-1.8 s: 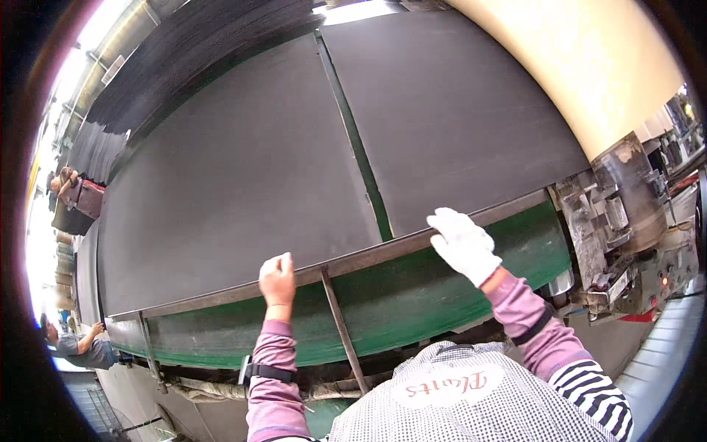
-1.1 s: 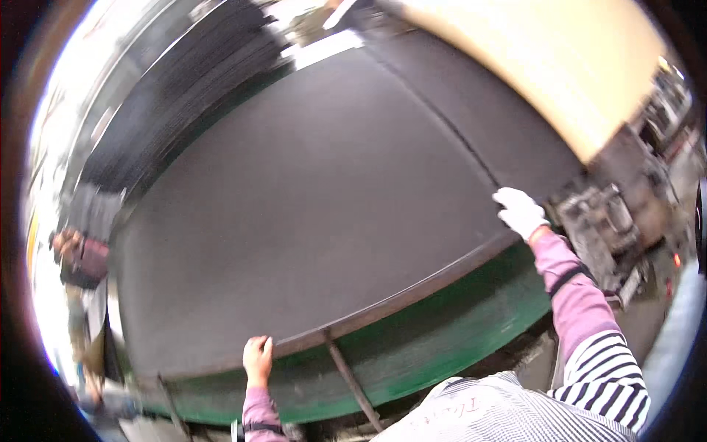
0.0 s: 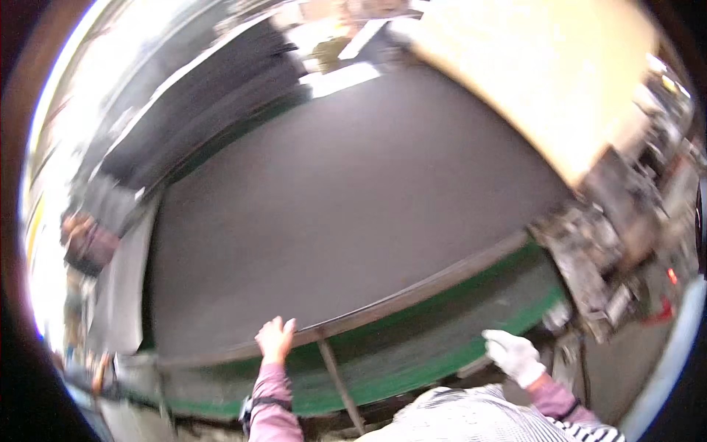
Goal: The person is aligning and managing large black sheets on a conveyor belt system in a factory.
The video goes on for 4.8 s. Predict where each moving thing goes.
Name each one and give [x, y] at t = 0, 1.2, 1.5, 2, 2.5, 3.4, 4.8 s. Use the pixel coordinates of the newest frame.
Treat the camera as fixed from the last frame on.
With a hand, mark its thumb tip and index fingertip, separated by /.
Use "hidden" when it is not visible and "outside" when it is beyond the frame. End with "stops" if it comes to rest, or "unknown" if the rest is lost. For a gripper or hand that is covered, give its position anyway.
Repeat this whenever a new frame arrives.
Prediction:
large black sheet: [342, 204] [409, 198] [387, 200] [416, 179] [416, 179] hidden hidden
large black sheet: [124, 287] [124, 287] [124, 287] [242, 249] [303, 229] [395, 202] [352, 202]
left hand: [297, 324]/[288, 322] [346, 305]/[333, 304] [403, 291]/[392, 285] [260, 329]/[258, 330] [253, 341]/[249, 340] [410, 290]/[398, 279] [354, 308]/[339, 315]
right hand: [490, 346]/[488, 335] [486, 374]/[483, 368] [466, 353]/[465, 347] [374, 282]/[373, 270] [460, 243]/[459, 235] [487, 339]/[486, 325] [510, 354]/[510, 355]

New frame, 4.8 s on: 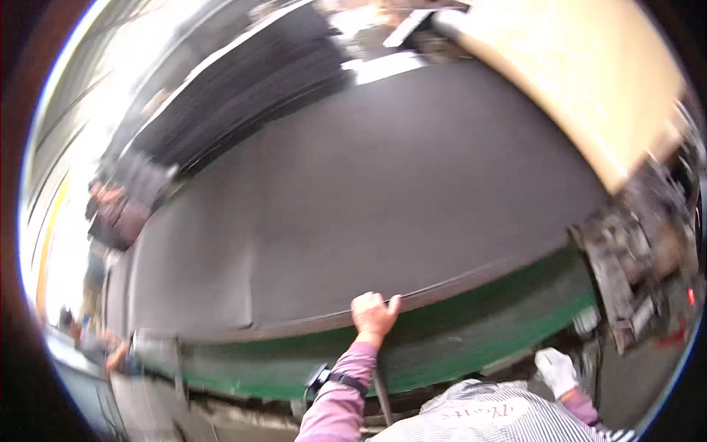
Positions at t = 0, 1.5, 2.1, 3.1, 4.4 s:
large black sheet: [409, 188] [522, 148] [522, 148] hidden hidden
large black sheet: [193, 243] [355, 205] [454, 183] [322, 227] [426, 195]
large black sheet: hidden hidden hidden [148, 280] [248, 247]
left hand: [396, 296]/[379, 302] [282, 317]/[276, 313] [380, 303]/[374, 288] [387, 291]/[371, 298] [309, 295]/[293, 287]
right hand: [541, 356]/[540, 357] [508, 241]/[511, 226] [551, 238]/[554, 224] [536, 354]/[535, 357] [473, 279]/[469, 263]

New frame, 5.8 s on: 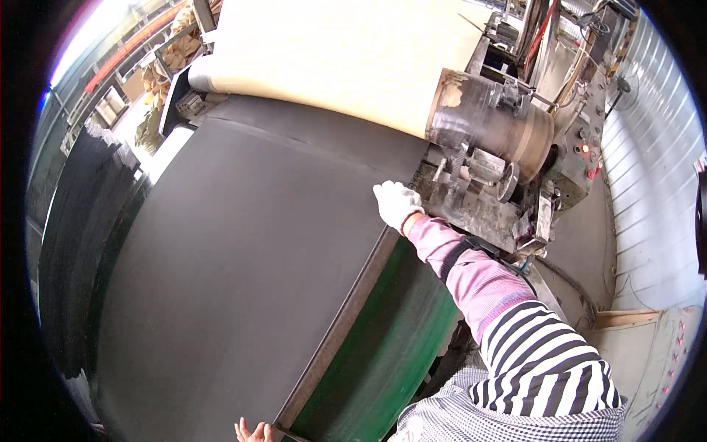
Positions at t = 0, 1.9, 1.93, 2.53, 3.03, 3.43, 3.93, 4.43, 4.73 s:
large black sheet: [237, 276] [205, 315] [212, 317] [321, 137] [321, 137] [321, 137] [321, 137] hidden hidden
large black sheet: hidden outside outside [162, 419] [171, 425] [193, 328] [245, 267] [227, 299] [190, 362]
left hand: [266, 428]/[263, 421] [312, 363]/[302, 377] [310, 358]/[300, 372] outside outside outside [286, 403]/[277, 395] [267, 411]/[260, 409] [286, 388]/[274, 393]
right hand: [384, 198]/[383, 196] [437, 327]/[429, 321] [426, 331]/[417, 324] [259, 392]/[244, 371] [315, 315]/[300, 302] [354, 245]/[344, 238] [375, 214]/[371, 207] [407, 357]/[393, 347] [402, 346]/[391, 342]

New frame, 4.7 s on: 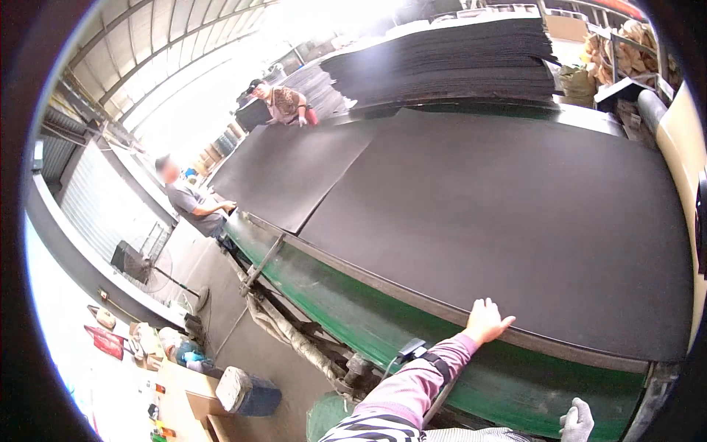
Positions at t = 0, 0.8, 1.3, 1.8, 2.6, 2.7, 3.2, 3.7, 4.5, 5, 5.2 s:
large black sheet: [497, 227] [545, 237] [675, 270] [675, 270] [675, 270] [675, 270] hidden hidden hidden hidden hidden
large black sheet: [287, 171] [287, 171] [287, 171] [442, 209] [523, 215] [570, 235] [616, 266] [587, 257] [538, 238] [637, 270] [637, 270]
left hand: [507, 325]/[494, 313] [506, 316]/[497, 294] [470, 287]/[461, 272] [444, 295]/[432, 277] [444, 302]/[440, 295] [444, 306]/[443, 301] [535, 336]/[530, 327] [457, 311]/[461, 298] [501, 322]/[495, 319] [547, 332]/[550, 319] [501, 300]/[505, 285]
right hand: [573, 413]/[574, 404] [587, 424]/[588, 418] [589, 375]/[594, 362] [521, 316]/[534, 295] [636, 337]/[640, 330] [644, 337]/[646, 337] [609, 402]/[617, 390] [560, 438]/[561, 430] [560, 426]/[557, 427] outside/[541, 436] [561, 436]/[562, 433]

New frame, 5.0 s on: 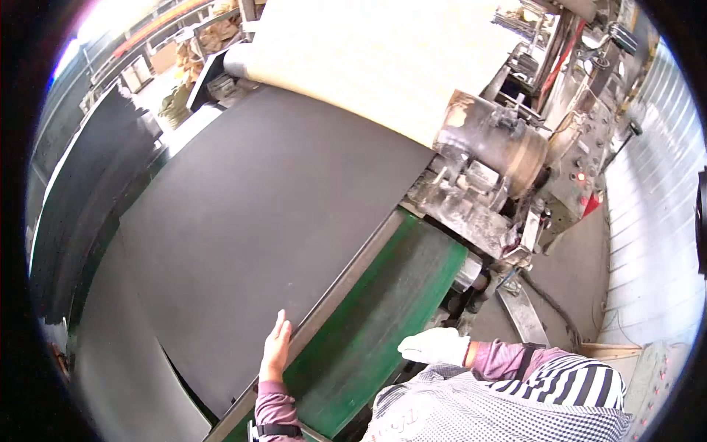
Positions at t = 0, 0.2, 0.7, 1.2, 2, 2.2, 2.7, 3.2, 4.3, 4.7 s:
large black sheet: [122, 354] [122, 354] [142, 353] [154, 365] [266, 221] [255, 232] [176, 323] [186, 309] [243, 233] [243, 233]
large black sheet: hidden hidden hidden hidden hidden hidden hidden hidden [135, 380] [132, 400]
left hand: [288, 326]/[281, 313] [239, 358]/[227, 347] [237, 395]/[219, 394] [226, 411]/[218, 412] [307, 334]/[288, 331] [291, 336]/[279, 322] [273, 350]/[253, 356] [260, 364]/[253, 375] [205, 417]/[204, 420] [224, 405]/[218, 408]
right hand: [410, 355]/[407, 346] [413, 331]/[413, 325] [277, 332]/[267, 312] [359, 239]/[345, 225] [372, 261]/[363, 252] [378, 321]/[371, 314] [375, 339]/[372, 337] [424, 305]/[415, 297] [263, 349]/[253, 334] [318, 271]/[309, 267]

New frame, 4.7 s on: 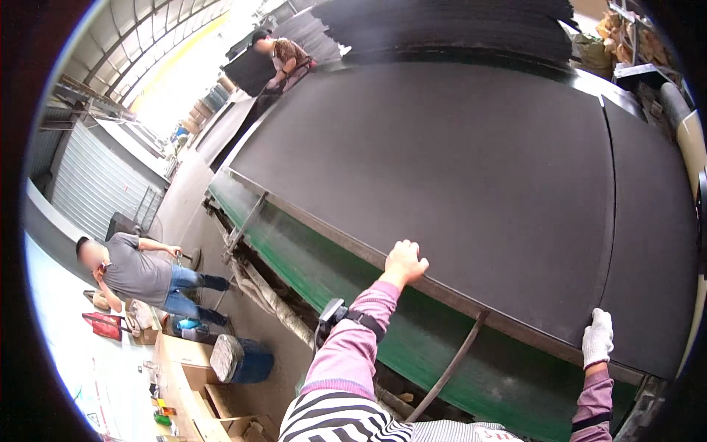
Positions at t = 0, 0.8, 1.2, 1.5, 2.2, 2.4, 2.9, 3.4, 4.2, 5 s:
large black sheet: [442, 182] [521, 197] [541, 211] [553, 215] [616, 264] [618, 258] [626, 262] [636, 257] [636, 257] hidden
large black sheet: hidden [255, 107] [255, 107] [255, 107] [255, 107] [255, 107] [255, 107] [470, 174] [554, 192] [622, 252]
left hand: [424, 260]/[415, 252] [524, 318]/[516, 300] [570, 333]/[561, 315] [487, 291]/[469, 288] [514, 314]/[516, 289] [483, 290]/[492, 276] [528, 318]/[515, 303] [448, 271]/[445, 266] [454, 284]/[452, 275] [524, 311]/[525, 296]
right hand: [595, 326]/[597, 314] [646, 353]/[653, 342] [598, 392]/[601, 382] [572, 429]/[570, 425] [539, 439]/outside [539, 438]/[536, 439] [564, 425]/[566, 419] [538, 306]/[545, 291] [635, 338]/[631, 344] [569, 418]/[576, 407]

